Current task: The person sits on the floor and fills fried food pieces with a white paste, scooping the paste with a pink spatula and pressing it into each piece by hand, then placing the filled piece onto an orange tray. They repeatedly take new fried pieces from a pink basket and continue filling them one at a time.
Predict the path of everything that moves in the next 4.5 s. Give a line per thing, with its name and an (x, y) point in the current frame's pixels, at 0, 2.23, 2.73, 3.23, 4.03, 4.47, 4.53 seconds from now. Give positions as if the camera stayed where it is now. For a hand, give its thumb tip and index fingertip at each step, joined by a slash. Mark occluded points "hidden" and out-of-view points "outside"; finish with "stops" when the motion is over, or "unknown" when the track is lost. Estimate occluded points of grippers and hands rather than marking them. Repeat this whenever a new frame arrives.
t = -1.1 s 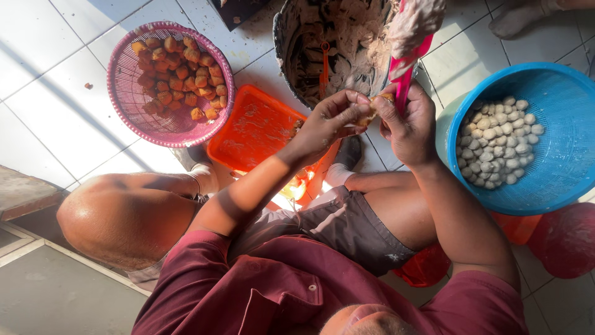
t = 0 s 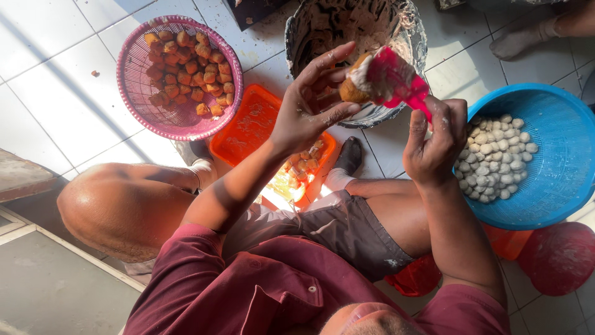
pink spatula: (409, 88) (435, 103) (411, 80) (411, 76) (409, 78) (388, 96) (385, 99)
fried tofu piece: hidden hidden hidden hidden (372, 123) (338, 85) (336, 84)
right hand: (414, 110)/(423, 99) (451, 107)/(431, 123) (428, 89)/(405, 110) (419, 90)/(405, 104) (384, 112)/(391, 111) (404, 107)/(379, 123) (402, 108)/(376, 126)

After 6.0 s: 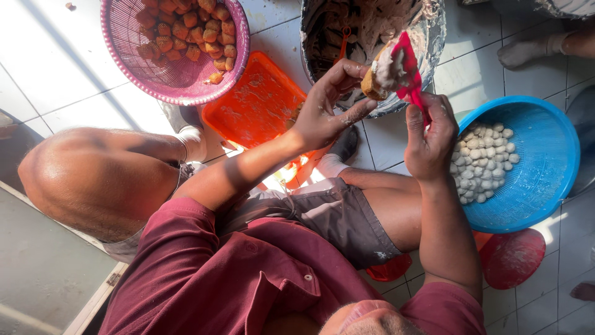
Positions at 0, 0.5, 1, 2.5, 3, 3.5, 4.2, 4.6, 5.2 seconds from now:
pink spatula: (411, 86) (413, 98) (386, 105) (439, 115) (398, 90) (379, 75) (381, 40) (447, 0) (423, 84)
fried tofu piece: (376, 82) (361, 76) (340, 58) hidden hidden hidden hidden hidden hidden
fried tofu piece: hidden hidden hidden hidden hidden hidden hidden (284, 32) (395, 110)
left hand: (374, 109)/(370, 80) (364, 94)/(365, 61) (340, 68)/(342, 45) unknown
right hand: (411, 106)/(410, 99) (407, 112)/(421, 106) (391, 122)/(400, 113) (455, 125)/(429, 138) (400, 101)/(390, 105) (378, 75)/(374, 82) (388, 27)/(381, 28) (445, 13)/(438, 21) (384, 122)/(400, 111)

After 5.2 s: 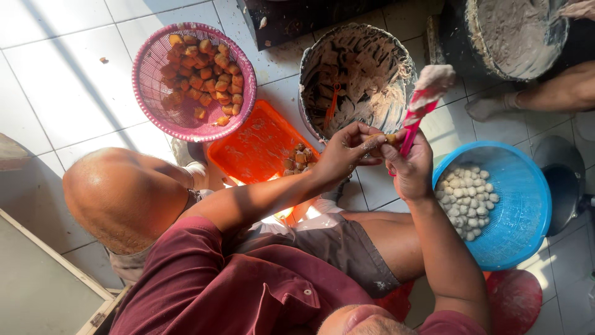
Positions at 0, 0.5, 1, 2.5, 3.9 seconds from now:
pink spatula: (416, 115) (420, 118) (404, 119) (375, 130) (413, 176)
fried tofu piece: (392, 139) (390, 149) (364, 107) (346, 99) hidden
left hand: (375, 139)/(378, 138) (378, 149)/(390, 145) (353, 113)/(353, 116) (348, 110)/(356, 85) (295, 210)/(315, 191)
right hand: (384, 148)/(397, 139) (402, 146)/(400, 140) (403, 137)/(388, 142) (385, 147)/(388, 138) (416, 167)/(411, 182)

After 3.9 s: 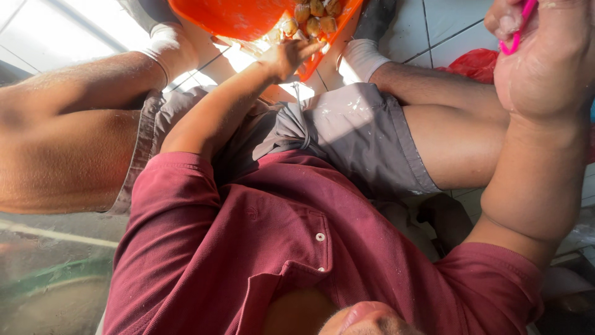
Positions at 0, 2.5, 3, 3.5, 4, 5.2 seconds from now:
pink spatula: (526, 13) outside outside outside outside outside
right hand: outside/(515, 28) outside outside outside outside outside

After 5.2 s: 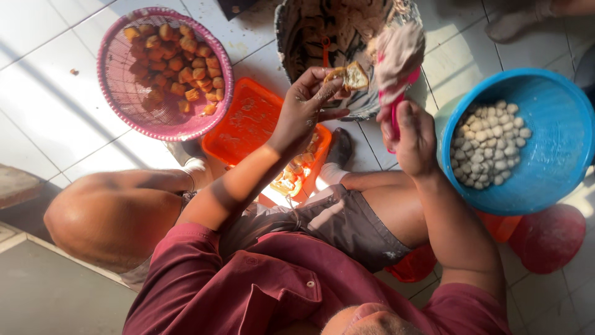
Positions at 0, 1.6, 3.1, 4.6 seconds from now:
pink spatula: (394, 84) (412, 135) (407, 102) hidden
fried tofu piece: (348, 78) (291, 133) hidden hidden
left hand: (335, 83)/(340, 80) (306, 145)/(305, 131) (167, 108)/(154, 92) unknown
right hand: (401, 103)/(383, 117) (428, 121)/(407, 144) (424, 106)/(404, 128) (455, 65)/(442, 79)

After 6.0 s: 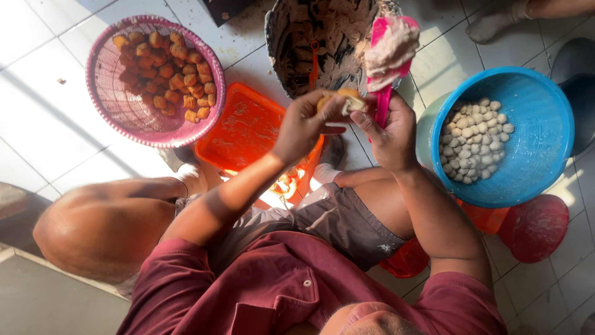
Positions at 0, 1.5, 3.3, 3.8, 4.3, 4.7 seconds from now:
pink spatula: (385, 80) (355, 105) (402, 133) (390, 98) (386, 81) (399, 83)
fried tofu piece: (344, 102) (293, 63) hidden hidden hidden hidden
left hand: (336, 99)/(346, 101) (287, 73)/(288, 46) unknown
right hand: (361, 114)/(362, 109) (362, 117)/(370, 108) (409, 133)/(394, 139) (408, 97)/(384, 123) (384, 103)/(377, 116) (363, 120)/(373, 105)

